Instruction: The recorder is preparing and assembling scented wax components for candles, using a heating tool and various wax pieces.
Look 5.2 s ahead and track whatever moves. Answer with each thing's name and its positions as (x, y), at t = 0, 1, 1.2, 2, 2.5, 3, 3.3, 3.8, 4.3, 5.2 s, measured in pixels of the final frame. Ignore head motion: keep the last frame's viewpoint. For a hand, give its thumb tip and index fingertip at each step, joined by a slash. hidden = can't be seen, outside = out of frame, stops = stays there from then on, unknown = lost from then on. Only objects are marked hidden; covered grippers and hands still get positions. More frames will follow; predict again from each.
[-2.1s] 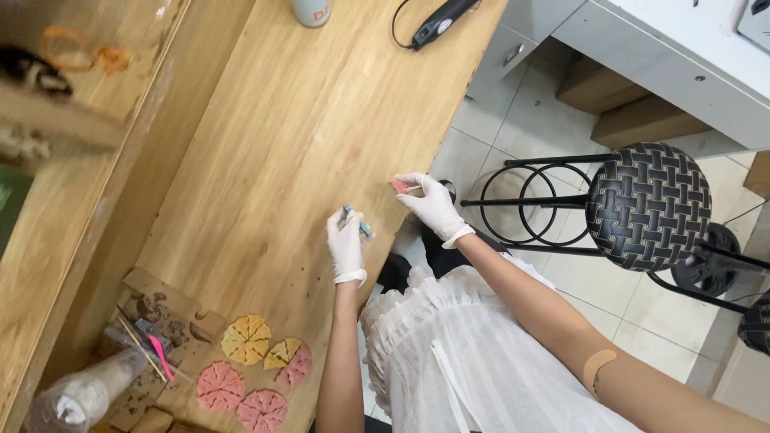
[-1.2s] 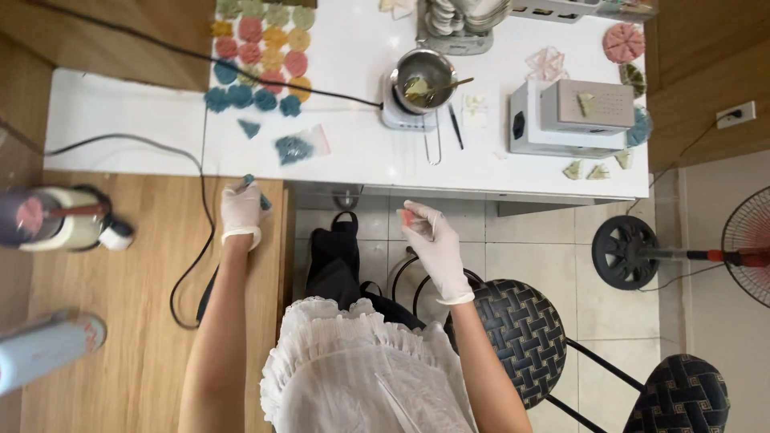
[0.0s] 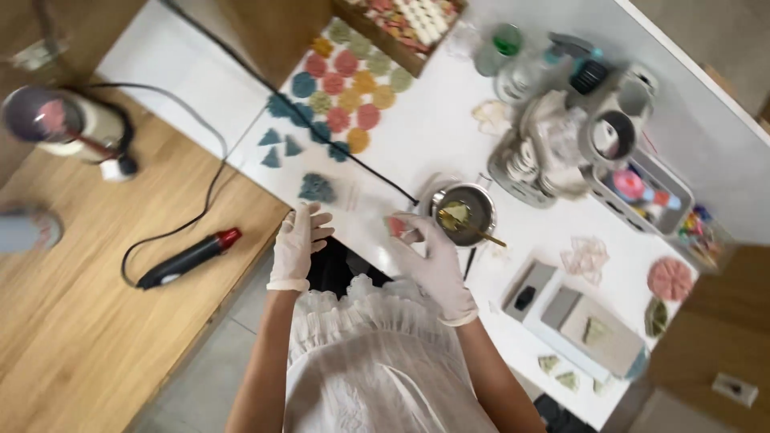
pink and green wax wedge: (395, 225) (324, 301) (344, 301) (335, 309) (345, 322) (342, 299) (336, 280) (314, 284) (293, 266) (251, 265)
small pan of pink wax with wooden handle: (38, 114) (26, 209) (214, 245) (212, 244) (252, 252) stops
small white scraper: hidden hidden hidden hidden (507, 333) (507, 333) (507, 333) (527, 330) (449, 314) (239, 271)
left hand: (302, 207)/(317, 207) (100, 228)/(125, 236) (243, 276)/(256, 289) (230, 278)/(241, 283) (263, 301)/(253, 284) (333, 277)/(354, 293) (323, 259)/(343, 265) (304, 266)/(320, 264) (278, 247)/(286, 249) (218, 252)/(248, 252)
right hand: (390, 247)/(393, 218) (319, 317)/(332, 295) (341, 316)/(353, 296) (332, 325)/(340, 300) (344, 335)/(359, 314) (478, 354)/(487, 335) (542, 328)/(546, 319) (521, 342)/(528, 328) (527, 320)/(530, 321) (245, 281)/(247, 271)

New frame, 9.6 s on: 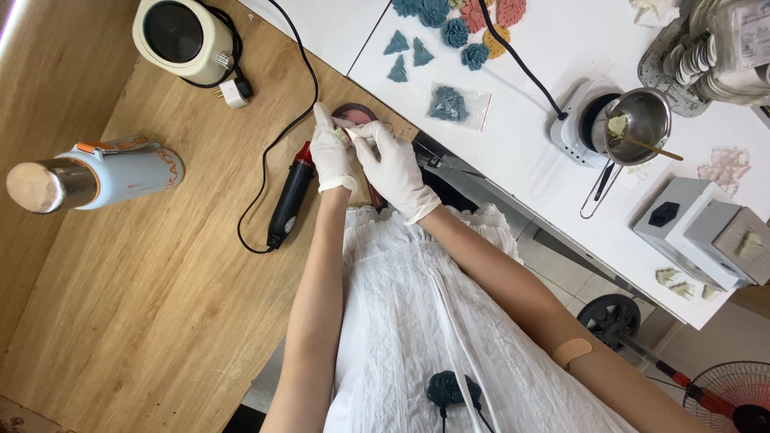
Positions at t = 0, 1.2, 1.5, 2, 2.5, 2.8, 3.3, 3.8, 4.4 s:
pink and green wax wedge: (342, 136) (357, 138) (355, 138) (356, 141) (350, 140) stops
small white scraper: (350, 132) hidden hidden (359, 133) (363, 138) (366, 139) (364, 139) (369, 142) (357, 136)
left hand: (313, 107)/(346, 127) (331, 112)/(357, 126) (329, 112)/(355, 127) (346, 116)/(344, 107) (339, 113)/(356, 128) (338, 118)/(350, 129) (339, 122)/(350, 133) (338, 122)/(346, 133) (327, 117)/(347, 140)
right hand: (354, 141)/(358, 132) (360, 143)/(365, 140) (359, 146)/(363, 139) (363, 138)/(365, 134) (370, 143)/(365, 140) (368, 142)/(366, 140) (370, 141)/(365, 136) (374, 143)/(370, 142) (362, 141)/(365, 138)

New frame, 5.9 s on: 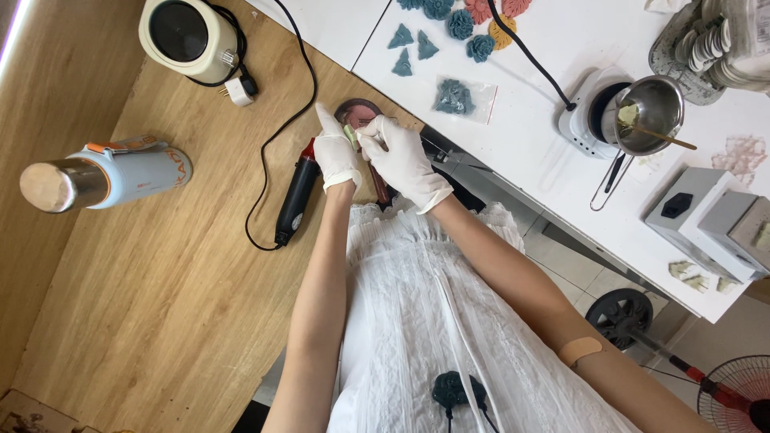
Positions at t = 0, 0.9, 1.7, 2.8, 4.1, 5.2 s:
small white scraper: (360, 131) hidden (369, 132) (374, 124) (364, 128) (361, 128)
left hand: (324, 109)/(349, 128) (321, 112)/(358, 136) (326, 97)/(344, 132) (328, 112)/(347, 129) (343, 102)/(350, 121) (331, 103)/(351, 115)
right hand: (361, 137)/(365, 140) (363, 144)/(364, 135) (374, 136)/(366, 133) (377, 131)/(378, 126) (369, 126)/(372, 132) (361, 133)/(363, 136)

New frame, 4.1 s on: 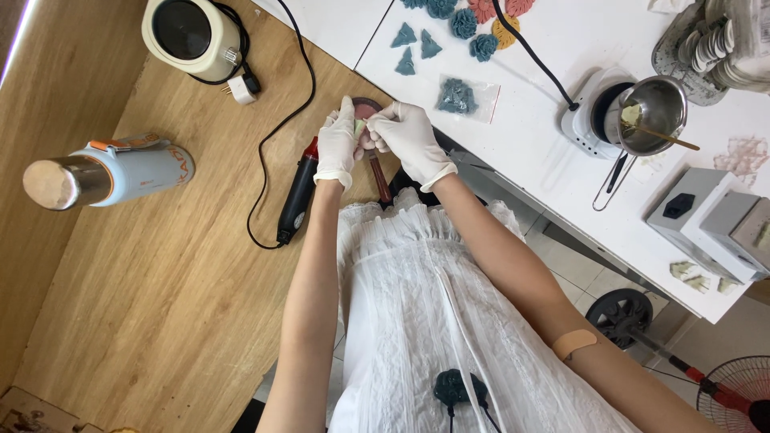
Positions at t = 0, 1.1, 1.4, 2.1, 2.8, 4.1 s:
left hand: (346, 97)/(353, 116) (334, 97)/(353, 110) (328, 103)/(349, 117) (337, 109)/(358, 123) (331, 98)/(352, 125) (320, 103)/(351, 119)
right hand: (371, 120)/(374, 126) (363, 127)/(366, 131) (359, 135)/(364, 133) (370, 134)/(369, 129) (364, 134)/(371, 126) (364, 130)/(371, 124)

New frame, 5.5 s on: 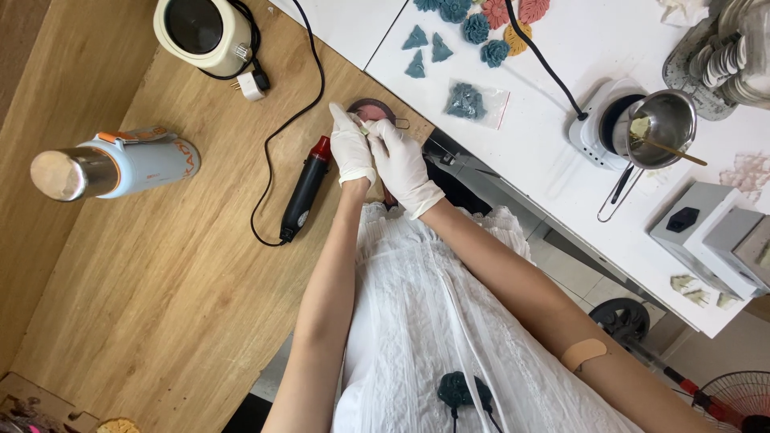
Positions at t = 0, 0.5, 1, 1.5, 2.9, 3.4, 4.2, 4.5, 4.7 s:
left hand: (329, 105)/(358, 122) (333, 103)/(360, 122) (338, 98)/(357, 130) (351, 117)/(359, 136) (346, 112)/(362, 126) (346, 113)/(362, 129) (354, 117)/(375, 124) (348, 118)/(364, 120) (349, 117)/(367, 117)

